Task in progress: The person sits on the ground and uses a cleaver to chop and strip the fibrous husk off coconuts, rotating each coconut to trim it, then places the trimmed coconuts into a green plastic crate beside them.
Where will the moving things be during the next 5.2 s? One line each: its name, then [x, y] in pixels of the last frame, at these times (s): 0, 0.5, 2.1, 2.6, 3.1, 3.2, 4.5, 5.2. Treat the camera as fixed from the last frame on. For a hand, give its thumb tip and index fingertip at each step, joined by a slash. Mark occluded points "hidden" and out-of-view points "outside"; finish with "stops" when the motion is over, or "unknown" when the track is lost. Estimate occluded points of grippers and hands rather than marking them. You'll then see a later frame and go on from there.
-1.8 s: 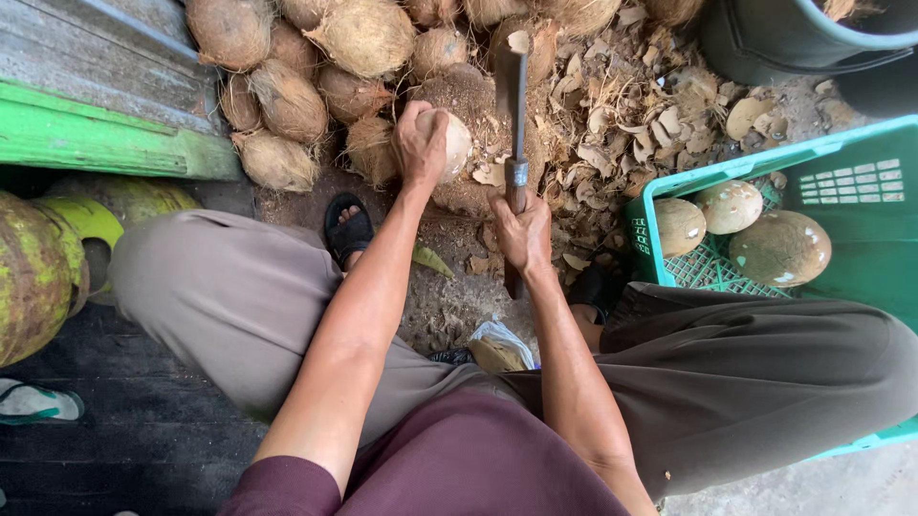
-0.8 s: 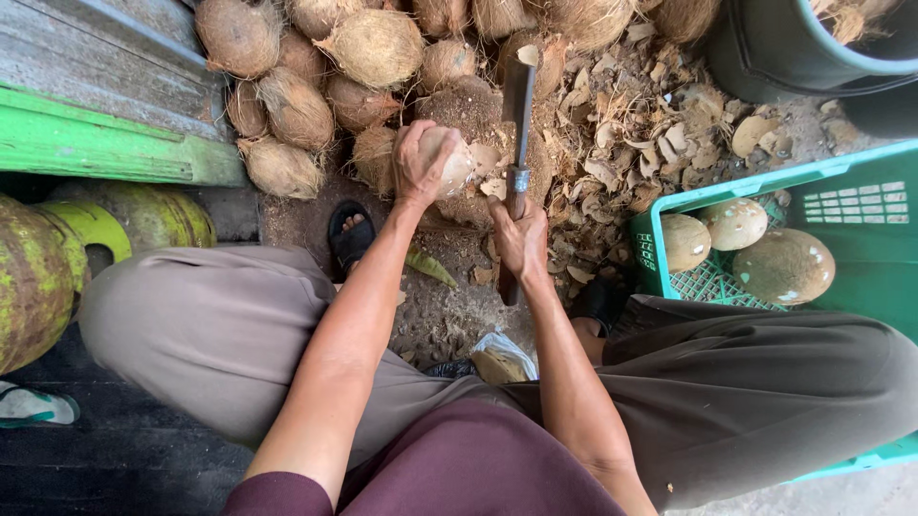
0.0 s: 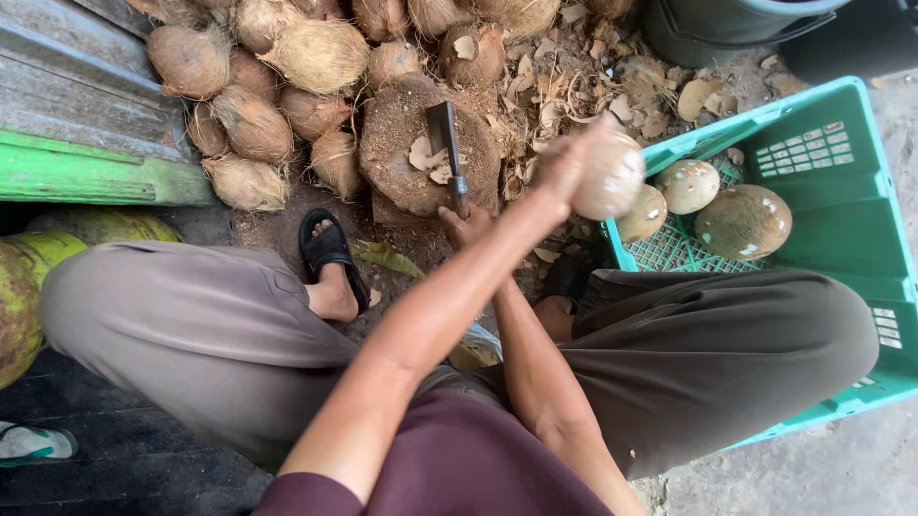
cleaver with wooden handle: [456, 179] [458, 181] [449, 169] [447, 176] [450, 194] [448, 189] [502, 156] [478, 188]
pale shelled coconut: [602, 175] [774, 175] [744, 171] stops
brown fibrous coconut: [189, 62] [189, 62] [189, 62] [193, 56] [197, 51] [216, 56] [414, 152] [414, 145]
left hand: [607, 126]/[594, 146] [612, 181]/[601, 160] [237, 93]/[176, 83] unknown
right hand: [441, 208]/[456, 221] [438, 207]/[450, 217] [427, 192]/[433, 211] [424, 201]/[432, 221] [427, 214]/[434, 233] [425, 209]/[432, 227] [477, 195]/[482, 205] [455, 201]/[462, 218]

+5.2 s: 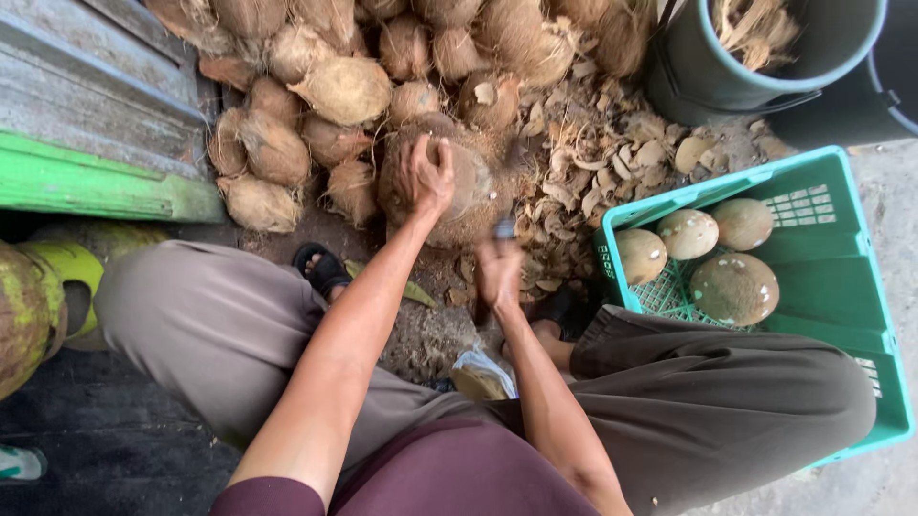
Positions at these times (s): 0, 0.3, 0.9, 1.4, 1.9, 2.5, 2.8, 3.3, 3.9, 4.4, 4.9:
cleaver with wooden handle: [505, 222] [578, 187] [483, 231] [540, 211] [518, 216] [478, 222] [495, 202] [497, 201] [509, 198] [535, 199] [534, 200]
brown fibrous coconut: [445, 179] [443, 177] [427, 185] [437, 186] [438, 187] [422, 189] [421, 192] [415, 188] [394, 186] stops
left hand: [446, 137]/[436, 144] [452, 140]/[432, 133] [430, 174]/[406, 142] [434, 151]/[427, 157] [440, 157]/[430, 159] [423, 159]/[418, 151] [420, 166]/[404, 156] [407, 156]/[398, 158] [367, 154]/[380, 170] [369, 156]/[381, 168] [377, 154]/[383, 162]
right hand: [482, 233]/[488, 250] [517, 215]/[516, 242] [472, 264]/[483, 275] [498, 226]/[500, 258] [499, 226]/[499, 240] [471, 251]/[478, 264] [475, 237]/[478, 250] [473, 235]/[482, 255] [477, 220]/[481, 243] [507, 216]/[512, 229] [464, 205]/[429, 150]

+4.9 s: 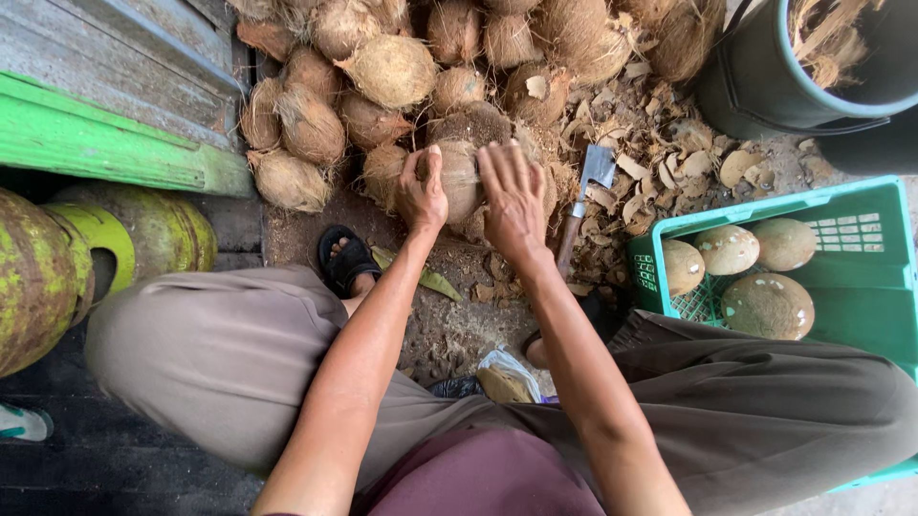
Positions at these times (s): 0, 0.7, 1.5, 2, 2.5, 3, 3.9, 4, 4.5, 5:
cleaver with wooden handle: [581, 204] [581, 204] [581, 204] [581, 204] [581, 204] [581, 209] [720, 176] [643, 192] [585, 208] [523, 228]
brown fibrous coconut: [449, 181] [463, 165] [470, 159] [467, 153] [461, 158] [454, 173] [477, 179] [477, 178] [475, 177] [461, 190]
tuft of coconut husk fibres: hidden [493, 202] [516, 223] [509, 246] [524, 249] [577, 116] [593, 194] stops
left hand: [433, 148]/[433, 156] [493, 178]/[487, 144] [495, 195]/[489, 127] [502, 165]/[477, 115] [496, 153]/[461, 126] [476, 148]/[418, 133] [487, 137]/[475, 153] [475, 133]/[466, 154] [470, 134]/[462, 156] [450, 143]/[449, 158]
right hand: [513, 208]/[487, 149] [503, 202]/[499, 208] [513, 227]/[516, 211] [502, 250]/[507, 223] [528, 248]/[523, 228] [550, 229]/[605, 218] [657, 223]/[670, 205] [606, 230]/[610, 229] [552, 240]/[551, 239] [509, 264]/[518, 282]

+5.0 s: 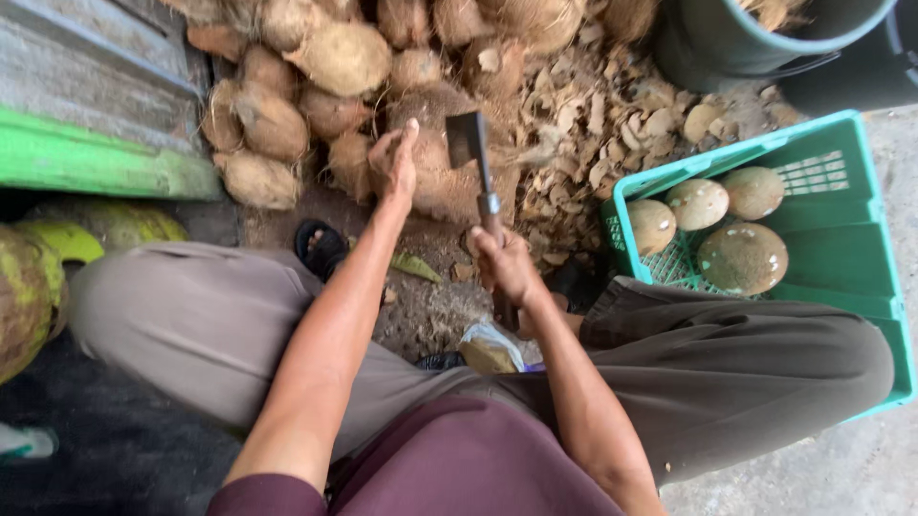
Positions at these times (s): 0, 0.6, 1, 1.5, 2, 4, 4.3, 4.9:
cleaver with wooden handle: [486, 198] [466, 198] [477, 192] [479, 189] [538, 158] [537, 206] [538, 209] [568, 208]
right hand: [475, 234]/[486, 252] [468, 219]/[473, 231] [467, 217]/[475, 230] [469, 216]/[475, 234] [514, 181]/[516, 200] unknown

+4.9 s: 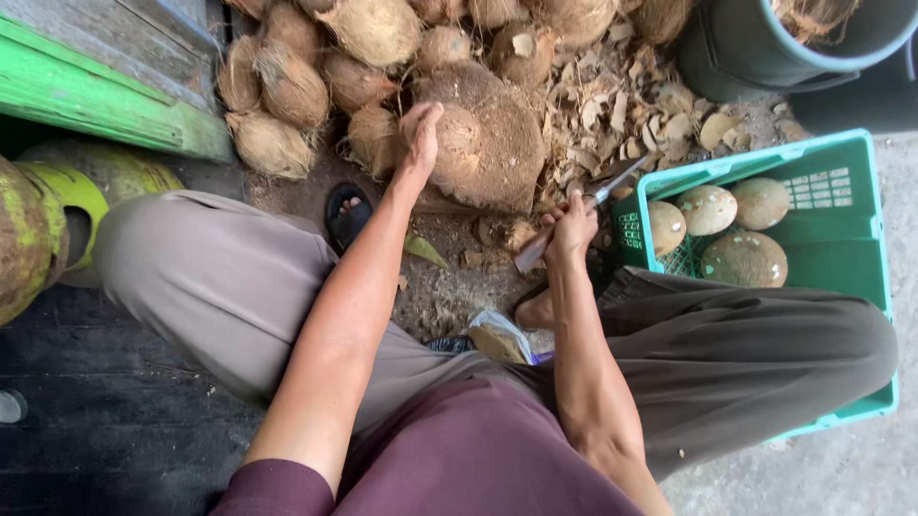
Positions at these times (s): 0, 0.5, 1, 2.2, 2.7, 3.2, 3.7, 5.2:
cleaver with wooden handle: [591, 201] [512, 191] [517, 177] [512, 171] [519, 168] [538, 163] [530, 157] [518, 172]
brown fibrous coconut: [445, 143] [449, 137] [449, 139] [451, 139] [454, 141] [459, 137] [459, 135] [467, 143]
left hand: [442, 95]/[444, 103] [448, 91]/[451, 116] [446, 89]/[447, 107] [450, 93]/[447, 114] [451, 93]/[450, 114] [463, 91]/[463, 113] [459, 92]/[459, 120] [475, 94]/[470, 116]
right hand: [575, 181]/[574, 189] [504, 215]/[513, 218] [505, 200]/[510, 211] [496, 199]/[503, 208] [504, 193]/[511, 206] [513, 188]/[518, 207] [511, 191]/[515, 210] [506, 198]/[512, 215]

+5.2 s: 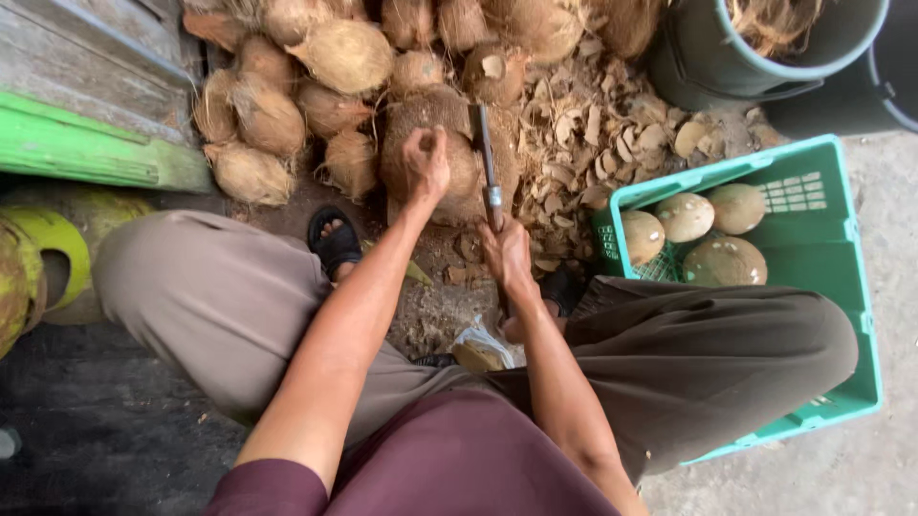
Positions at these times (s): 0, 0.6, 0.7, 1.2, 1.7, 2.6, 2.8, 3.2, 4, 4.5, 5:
cleaver with wooden handle: [492, 191] [473, 200] [478, 196] [496, 197] [486, 201] [477, 195] [524, 178] [508, 175] [488, 197] [503, 180] [511, 178]
brown fibrous coconut: [440, 165] [430, 159] [432, 161] [442, 167] [425, 164] [422, 159] [427, 155] [434, 160] [424, 165] [438, 153] [442, 148]
left hand: [444, 117]/[442, 138] [428, 114]/[425, 136] [430, 114]/[430, 137] [443, 120]/[440, 139] [435, 132]/[412, 133] [413, 114]/[420, 132] [418, 114]/[419, 131] [429, 113]/[431, 133] [421, 121]/[424, 124] [421, 106]/[425, 117] [426, 111]/[426, 124]
right hand: [482, 217]/[488, 233] [460, 218]/[478, 236] [463, 217]/[479, 236] [482, 217]/[489, 236] [468, 226]/[481, 244] [467, 210]/[475, 235] [484, 202]/[491, 229] [478, 208]/[486, 228] [474, 222]/[477, 236] [480, 206]/[489, 229] [475, 202]/[486, 225]

